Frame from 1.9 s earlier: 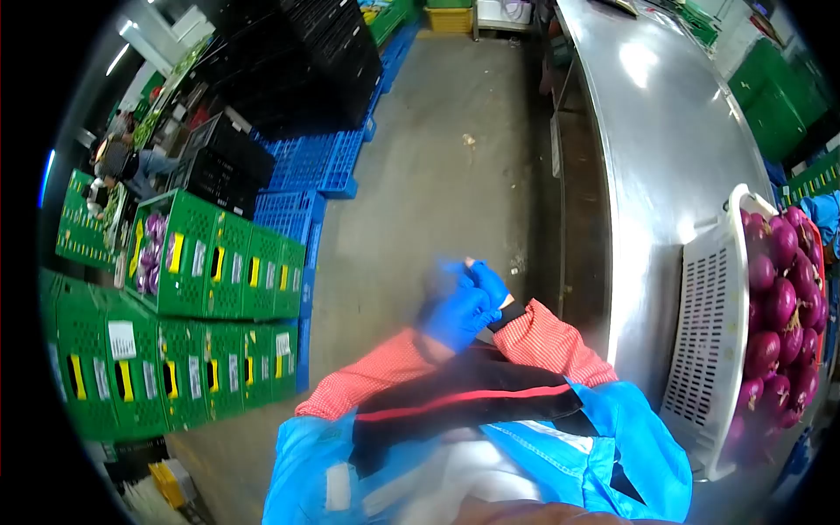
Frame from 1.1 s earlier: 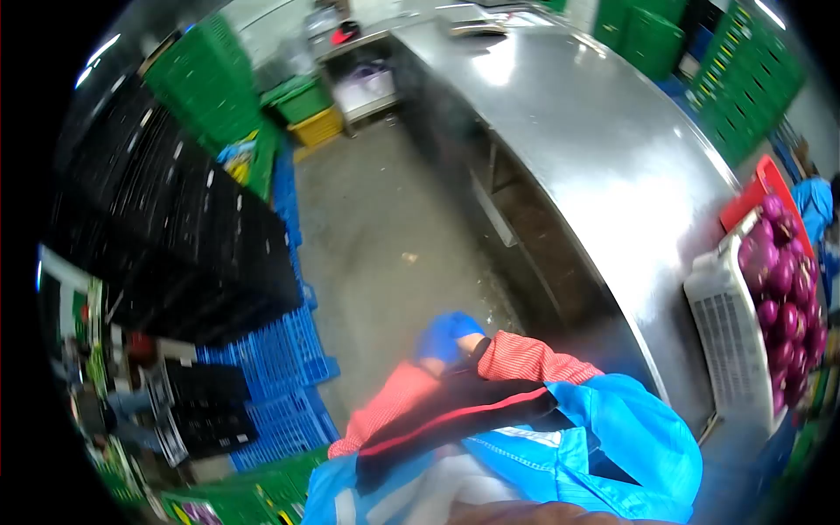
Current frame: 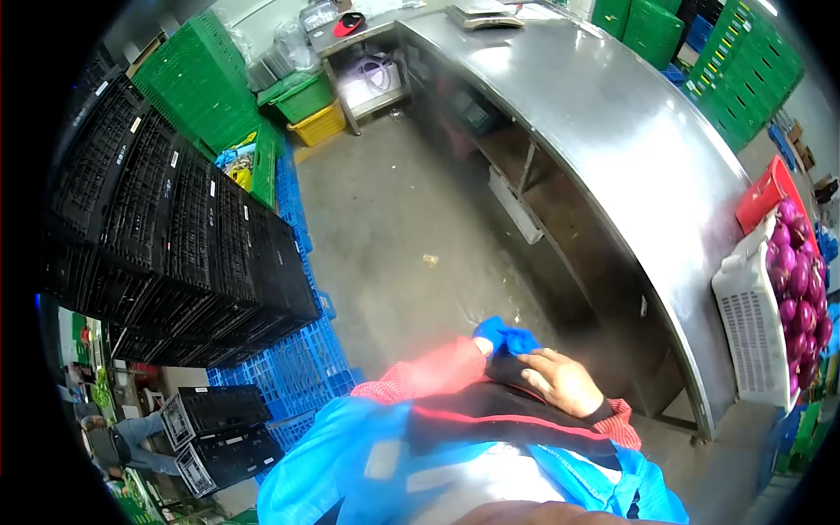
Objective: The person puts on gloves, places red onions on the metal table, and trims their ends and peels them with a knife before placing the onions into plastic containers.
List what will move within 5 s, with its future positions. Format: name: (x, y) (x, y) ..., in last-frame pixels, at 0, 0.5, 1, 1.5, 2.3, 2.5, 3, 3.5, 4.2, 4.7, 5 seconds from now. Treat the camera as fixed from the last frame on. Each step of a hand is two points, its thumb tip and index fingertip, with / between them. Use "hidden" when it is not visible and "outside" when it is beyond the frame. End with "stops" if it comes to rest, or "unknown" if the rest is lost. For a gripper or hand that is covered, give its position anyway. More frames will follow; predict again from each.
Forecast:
blue rubber glove: (517, 341) (506, 209) (434, 126) (388, 59) (391, 15) (393, 2) outside hidden hidden hidden hidden
clear plastic bag: hidden (378, 5) (378, 5) (378, 5) (378, 5) (378, 5) outside outside (325, 16) (336, 14) (341, 12)
left hand: (509, 331)/(517, 329) (512, 219)/(516, 217) (428, 120)/(428, 126) (369, 84)/(370, 85) (346, 27)/(346, 27) (347, 8)/(347, 7) outside outside (323, 25)/(321, 21) (350, 12)/(349, 9) (382, 3)/outside
right hand: (529, 376)/(523, 362) (514, 221)/(514, 197) (445, 132)/(445, 133) (379, 52)/(383, 55) (392, 8)/(393, 11) outside outside outside (374, 15)/(376, 16) (370, 75)/(371, 83) (360, 102)/(359, 109)

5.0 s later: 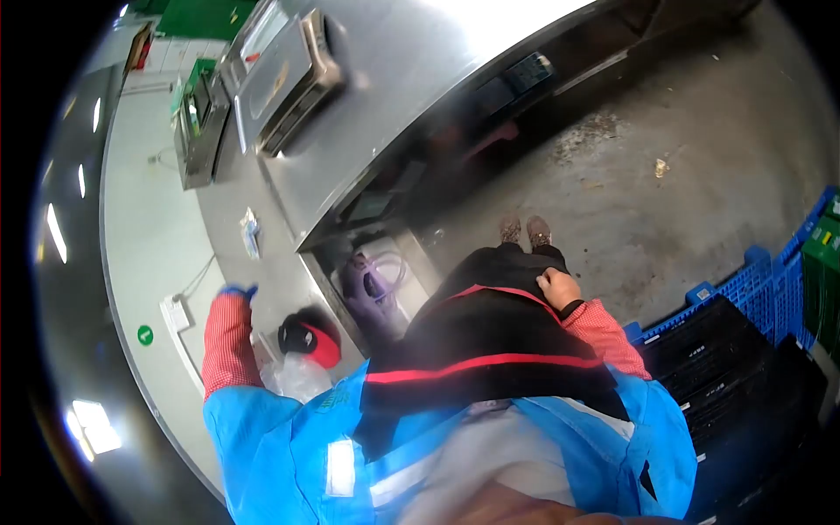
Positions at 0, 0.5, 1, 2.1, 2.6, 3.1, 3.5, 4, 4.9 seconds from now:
stack of clear plastic trays: hidden hidden hidden (454, 222) (488, 221) (587, 97) outside hidden hidden
red onion with long roots: hidden hidden hidden (449, 237) (478, 241) (580, 117) outside hidden hidden
small dark red onion: hidden hidden hidden (450, 197) (502, 198) (609, 46) outside hidden hidden
left hand: (260, 288)/(244, 288) (424, 274)/(423, 280) (382, 183)/(393, 187) (438, 254)/(444, 245) (455, 259)/(457, 233) (541, 146)/(557, 144) outside unknown
right hand: (538, 277)/(546, 278) (514, 284)/(523, 286) (545, 286)/(550, 288) (506, 235)/(505, 238) (515, 230)/(508, 231) (673, 229)/(660, 228) (697, 165)/(692, 169) (723, 102)/(720, 111) unknown

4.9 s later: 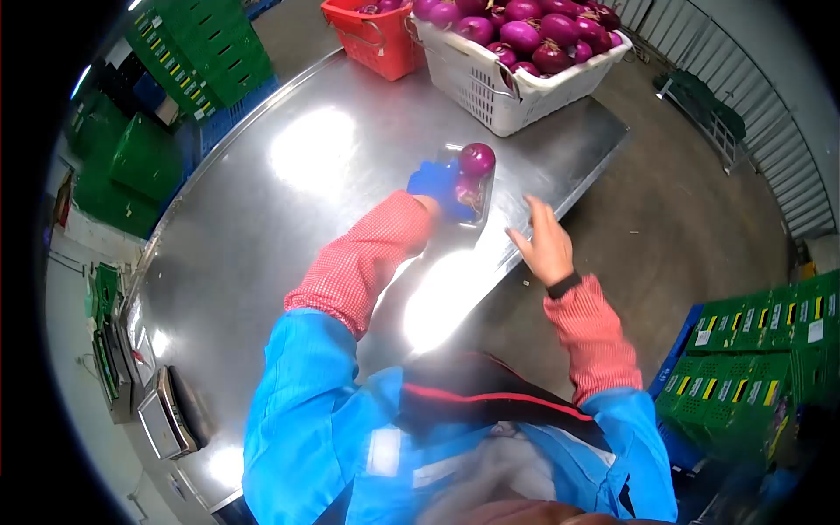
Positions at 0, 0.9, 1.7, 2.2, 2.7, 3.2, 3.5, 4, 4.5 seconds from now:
red onion with long roots: (466, 193) (400, 178) (445, 124) stops
curved knife with white handle: hidden hidden hidden hidden (479, 247) (479, 247) (481, 232) (505, 305) (526, 439)
left hand: (470, 213)/(456, 172) (401, 157)/(393, 160) (388, 246)/(385, 237) (514, 417)/(514, 413) (555, 397)/(552, 393) (553, 385)/(552, 383) (543, 382)/(543, 383) (547, 389)/(549, 388) (528, 449)/(530, 445)
right hand: (514, 234)/(529, 199) (473, 178)/(457, 149) (487, 148)/(489, 136) (524, 411)/(533, 401) (514, 366)/(511, 356) (499, 197)/(497, 188) (499, 197)/(500, 188) (513, 262)/(514, 255) (530, 361)/(525, 351)

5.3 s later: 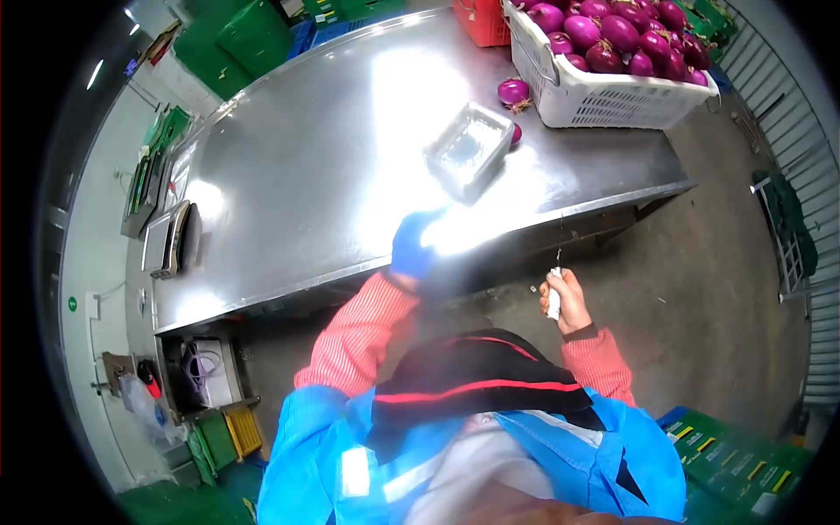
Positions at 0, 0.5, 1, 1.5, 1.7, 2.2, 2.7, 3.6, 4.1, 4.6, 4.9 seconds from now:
stack of clear plastic trays: (470, 151) (461, 127) (438, 83) stops
curved knife with white handle: (556, 280) (534, 225) (608, 192) (548, 225) (518, 254) (629, 170) (525, 245) (581, 228) (648, 196) (618, 151) (590, 143)
single clear plastic tray: hidden hidden hidden hidden hidden (450, 96) (439, 146) stops
large red onion: hidden hidden (622, 37) (622, 37) (622, 37) (622, 37) (622, 37) (614, 30) (530, 138) (540, 171) (526, 168)
left hand: (443, 229)/(445, 211) (454, 156)/(447, 150) (434, 99)/(425, 95) (441, 89)/(431, 90) (440, 89)/(430, 88) (457, 112)/(442, 114) (504, 101)/(506, 66) (628, 42)/(608, 10) (526, 114)/(544, 132) (543, 162)/(549, 169) (528, 153)/(532, 163)
right hand: (551, 275)/(550, 271) (538, 249)/(529, 246) (606, 223)/(605, 221) (547, 260)/(556, 241) (512, 279)/(514, 269) (635, 219)/(640, 208) (527, 269)/(525, 259) (572, 256)/(583, 242) (636, 223)/(631, 223) (603, 175)/(604, 177) (578, 170)/(579, 171)

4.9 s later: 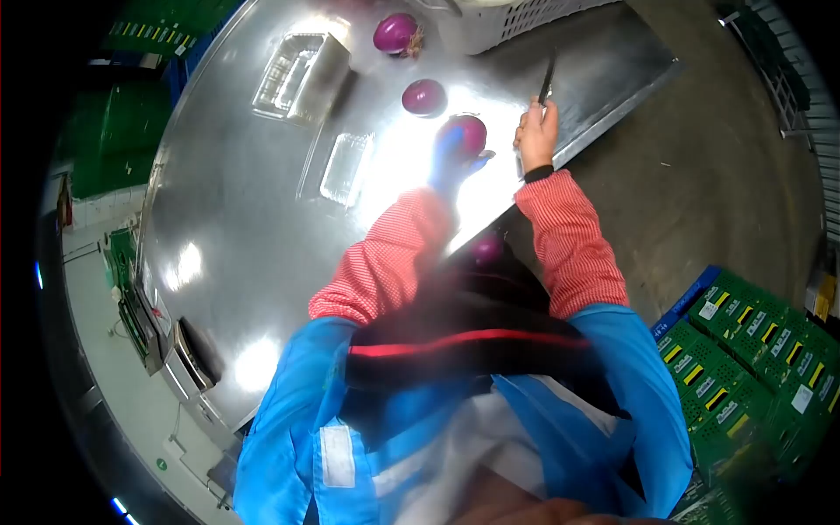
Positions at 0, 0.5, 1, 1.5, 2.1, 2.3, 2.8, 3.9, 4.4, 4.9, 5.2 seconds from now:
curved knife with white handle: (543, 92) (549, 226) (641, 113) (511, 263) (615, 120) (560, 224) (627, 136) (630, 110) (505, 188) (493, 189) (526, 197)
large red onion: (463, 136) (448, 158) (461, 163) (463, 167) (450, 160) (452, 161) (454, 164) (451, 166) (450, 170) (437, 205) (448, 196)
red onion with dry tip: (487, 249) (571, 198) (660, 156) (743, 117) (743, 117) (743, 117) (743, 117) hidden hidden hidden hidden
left hand: (457, 126)/(468, 123) (456, 155)/(456, 139) (471, 163)/(475, 157) (473, 167)/(473, 160) (449, 165)/(455, 150) (457, 168)/(463, 154) (457, 169)/(466, 153) (469, 180)/(470, 155) (454, 198)/(459, 137) (435, 239)/(448, 163) (464, 241)/(453, 149)
right hand: (532, 103)/(535, 100) (554, 224)/(540, 232) (648, 129)/(655, 117) (512, 275)/(502, 270) (619, 142)/(629, 130) (558, 240)/(563, 220) (621, 133)/(615, 136) (627, 116)/(617, 114) (523, 198)/(517, 181) (517, 200)/(513, 188) (507, 202)/(517, 179)

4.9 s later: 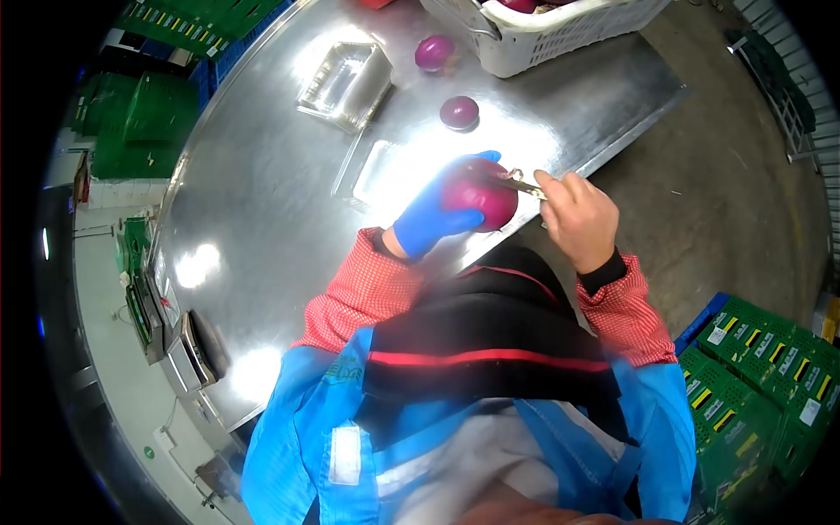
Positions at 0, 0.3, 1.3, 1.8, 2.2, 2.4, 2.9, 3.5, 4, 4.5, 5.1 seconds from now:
curved knife with white handle: (528, 188) (558, 191) (551, 166) (517, 187) (572, 164) (525, 195) (550, 168) (522, 176) (525, 180) (532, 180) (574, 196)
large red onion: (480, 196) (490, 190) (513, 172) (487, 196) (486, 201) (488, 198) (491, 230) (480, 174) (386, 163) stops
left hand: (482, 219)/(492, 160) (505, 226)/(497, 148) (509, 189)/(526, 149) (490, 194)/(498, 165) (493, 208)/(495, 157) (476, 191)/(506, 169) (471, 217)/(509, 185) (513, 196)/(466, 141) (414, 170)/(376, 146) (404, 54)/(385, 20) outside
right hand: (548, 199)/(546, 186) (542, 195)/(551, 176) (538, 179)/(530, 158) (543, 198)/(532, 178) (582, 184)/(575, 165) (554, 206)/(544, 185) (563, 182)/(557, 171) (547, 190)/(547, 181) (527, 195)/(530, 190) (536, 191)/(539, 192) (571, 198)/(570, 196)

